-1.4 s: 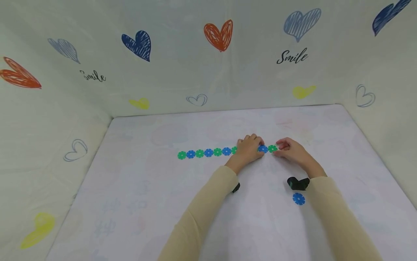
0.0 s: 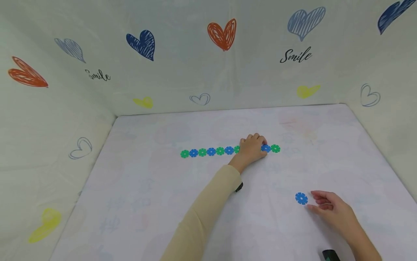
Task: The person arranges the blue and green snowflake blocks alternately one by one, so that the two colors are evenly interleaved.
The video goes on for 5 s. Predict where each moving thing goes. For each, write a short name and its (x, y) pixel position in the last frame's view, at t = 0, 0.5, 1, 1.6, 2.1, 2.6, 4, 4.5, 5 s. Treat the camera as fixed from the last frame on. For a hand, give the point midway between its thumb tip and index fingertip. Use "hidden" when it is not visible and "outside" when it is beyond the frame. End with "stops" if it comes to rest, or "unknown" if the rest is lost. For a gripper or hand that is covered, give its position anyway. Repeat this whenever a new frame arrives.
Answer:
left hand: (265, 149) (265, 149) (265, 148) (266, 148) (271, 148) (276, 148) stops

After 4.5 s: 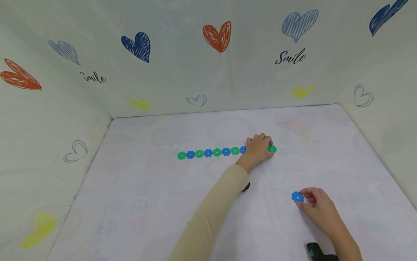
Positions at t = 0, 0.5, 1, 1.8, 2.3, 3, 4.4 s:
blue snowflake block: (298, 197) (298, 192) (293, 179) (284, 149) (282, 148) stops
right hand: (300, 200) (300, 195) (297, 181) (288, 150) (287, 149) (282, 149) (283, 147)

